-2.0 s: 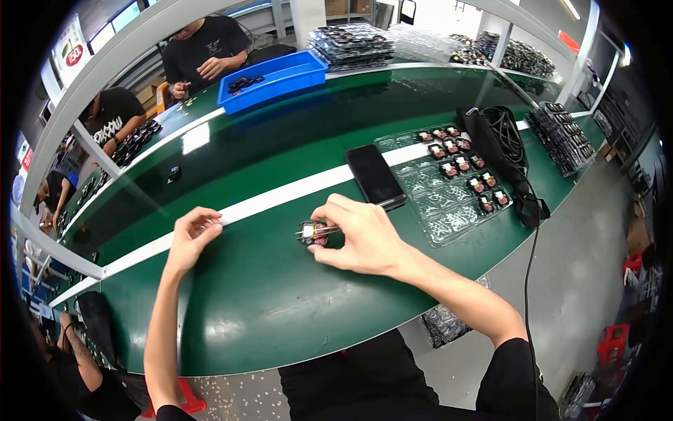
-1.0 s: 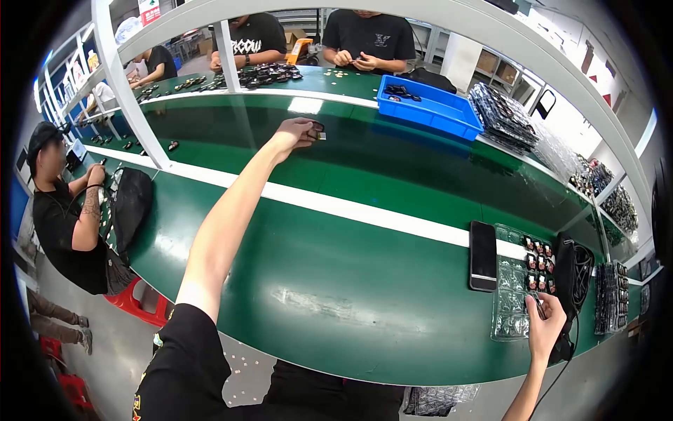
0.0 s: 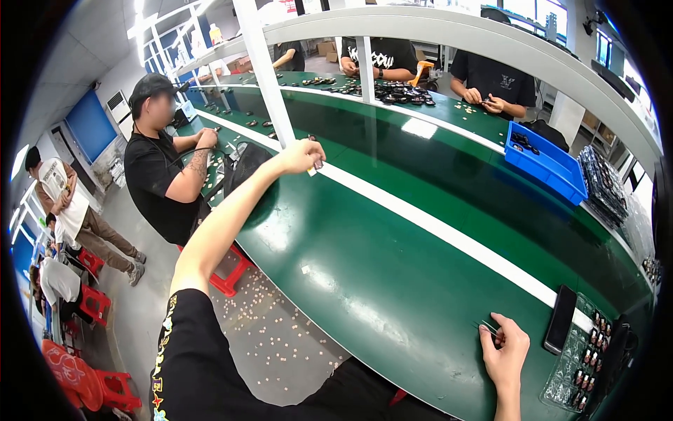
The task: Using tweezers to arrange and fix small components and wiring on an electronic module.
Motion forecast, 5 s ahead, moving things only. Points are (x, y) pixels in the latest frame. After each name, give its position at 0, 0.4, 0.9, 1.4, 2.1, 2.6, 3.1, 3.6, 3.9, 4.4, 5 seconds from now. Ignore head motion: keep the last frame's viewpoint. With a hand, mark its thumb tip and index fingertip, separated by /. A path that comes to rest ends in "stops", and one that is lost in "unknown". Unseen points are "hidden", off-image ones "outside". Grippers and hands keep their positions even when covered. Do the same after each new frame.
metal tweezers: (490, 329) (497, 333) (493, 335) (491, 330) (511, 308) (496, 314) (490, 321) stops
small black electronic module: (317, 162) (278, 131) (273, 140) (268, 150) hidden hidden hidden hidden hidden hidden hidden
small black electronic module: (312, 138) (312, 138) (312, 138) (317, 136) (482, 298) (486, 303) (478, 303) (477, 304) (479, 303) stops
left hand: (316, 157)/(322, 159) (276, 136)/(277, 137) (270, 147)/(267, 145) (320, 150)/(319, 140) (464, 309)/(486, 286) (453, 313)/(473, 296) stops
right hand: (484, 330)/(494, 319) (492, 328)/(501, 317) (488, 331)/(498, 318) (485, 329)/(496, 314) (505, 305)/(504, 304) (493, 316)/(491, 309) (487, 320)/(487, 317) (485, 318)/(486, 314) stops

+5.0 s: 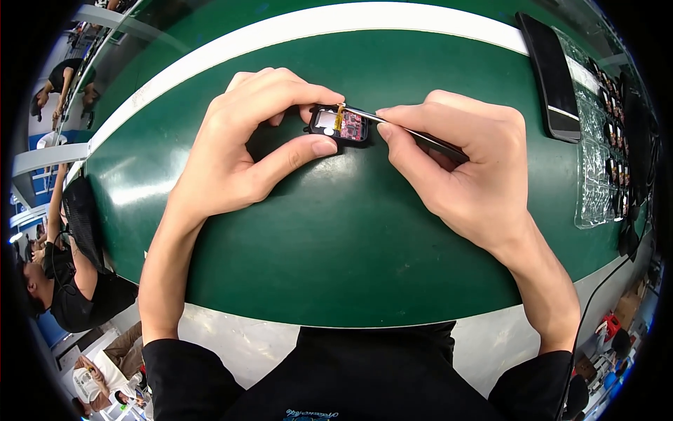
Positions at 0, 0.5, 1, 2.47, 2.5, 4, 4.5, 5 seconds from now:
metal tweezers: (404, 129) (407, 127) (395, 123) (410, 135) (409, 136) (403, 124) (360, 142) (605, 205)
small black electronic module: (340, 123) (338, 124) (340, 123) (331, 141) (331, 142) (336, 143) (353, 165) (606, 203)
left hand: (318, 152)/(336, 103) (317, 151)/(336, 103) (320, 152)/(341, 105) (315, 159)/(341, 116) (315, 159)/(340, 117) (333, 172)/(344, 116) (313, 183)/(346, 105) (316, 182)/(341, 123)
right hand: (394, 129)/(384, 115) (398, 128)/(388, 109) (399, 127)/(384, 105) (402, 141)/(388, 125) (401, 142)/(388, 126) (387, 140)/(380, 114) (357, 186)/(376, 140) (588, 194)/(605, 196)

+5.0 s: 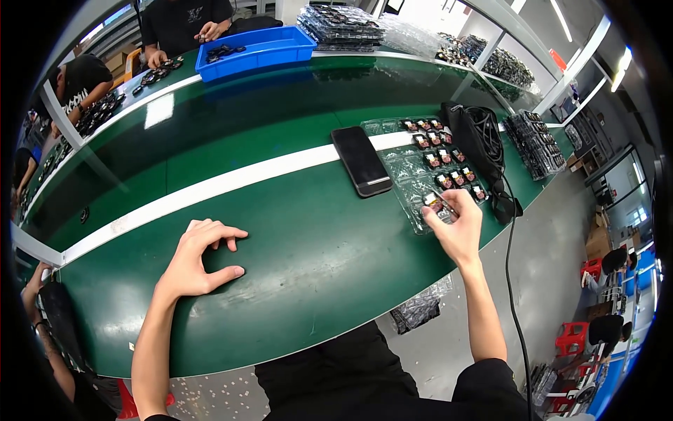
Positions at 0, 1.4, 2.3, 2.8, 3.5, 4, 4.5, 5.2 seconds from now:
metal tweezers: (446, 205) (278, 233) (287, 217) (281, 223) (266, 225) (274, 244) stops
small black electronic module: (435, 204) (454, 200) stops
small black electronic module: hidden (104, 199) (156, 209) (242, 247) (248, 252) (245, 254) stops
left hand: (239, 276)/(243, 240) (109, 203)/(106, 192) (150, 195)/(157, 190) (239, 254)/(235, 228) (246, 269)/(243, 238) (243, 273)/(243, 240) (241, 272)/(238, 241) (234, 272)/(239, 242)
right hand: (426, 210)/(443, 200) (276, 239)/(280, 233) (273, 224)/(282, 223) (266, 229)/(274, 228) (269, 235)/(260, 225) (270, 247)/(263, 242) (273, 244)/(262, 237) (268, 245)/(258, 239)

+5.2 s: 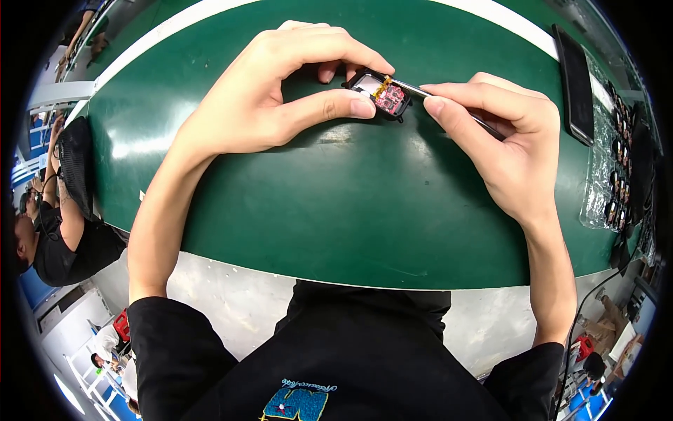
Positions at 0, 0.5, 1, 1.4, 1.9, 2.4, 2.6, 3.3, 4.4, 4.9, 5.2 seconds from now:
metal tweezers: (444, 105) (445, 108) (442, 111) (444, 110) (443, 110) (443, 113) (438, 111) (438, 118) (453, 95) (428, 111) (425, 111)
small black electronic module: (380, 94) (384, 106) (381, 111) (387, 117) (394, 119) (408, 114) (406, 113) (421, 102) (370, 122) (404, 126) (413, 124)
left hand: (351, 119)/(384, 74) (349, 114)/(387, 76) (350, 115)/(386, 79) (352, 114)/(378, 84) (353, 110)/(379, 80) (358, 114)/(382, 83) (352, 113)/(377, 80) (350, 118)/(377, 84) (364, 128)/(392, 74) (357, 137)/(383, 76) (354, 138)/(385, 75)
right hand: (436, 105)/(424, 87) (436, 108)/(423, 91) (432, 110)/(423, 95) (431, 109)/(421, 95) (431, 112)/(420, 97) (434, 115)/(423, 98) (431, 113)/(419, 96) (431, 115)/(422, 99) (424, 109)/(428, 65) (408, 133)/(406, 81) (409, 134)/(408, 84)

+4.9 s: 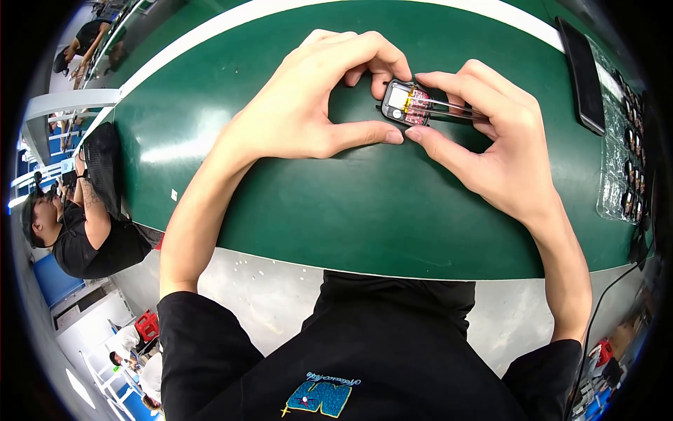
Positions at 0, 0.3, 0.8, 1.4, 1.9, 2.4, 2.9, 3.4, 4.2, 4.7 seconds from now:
metal tweezers: (444, 108) (441, 108) (461, 117) (459, 104) (534, 122) (632, 121) (615, 79) (479, 47) (480, 82) (478, 80)
small black electronic module: (406, 103) (410, 104) (416, 108) (423, 112) (643, 188) (641, 118) (618, 77) hidden hidden hidden
left hand: (380, 136)/(400, 78) (377, 137)/(402, 77) outside/(485, 188) unknown
right hand: (427, 130)/(422, 81) (428, 131)/(423, 84) (432, 143)/(443, 103) (434, 127)/(449, 95) (510, 138)/(542, 102) (621, 113)/(629, 117) (609, 72)/(616, 80) (471, 51)/(480, 39) (461, 82)/(466, 74) (459, 82)/(463, 73)

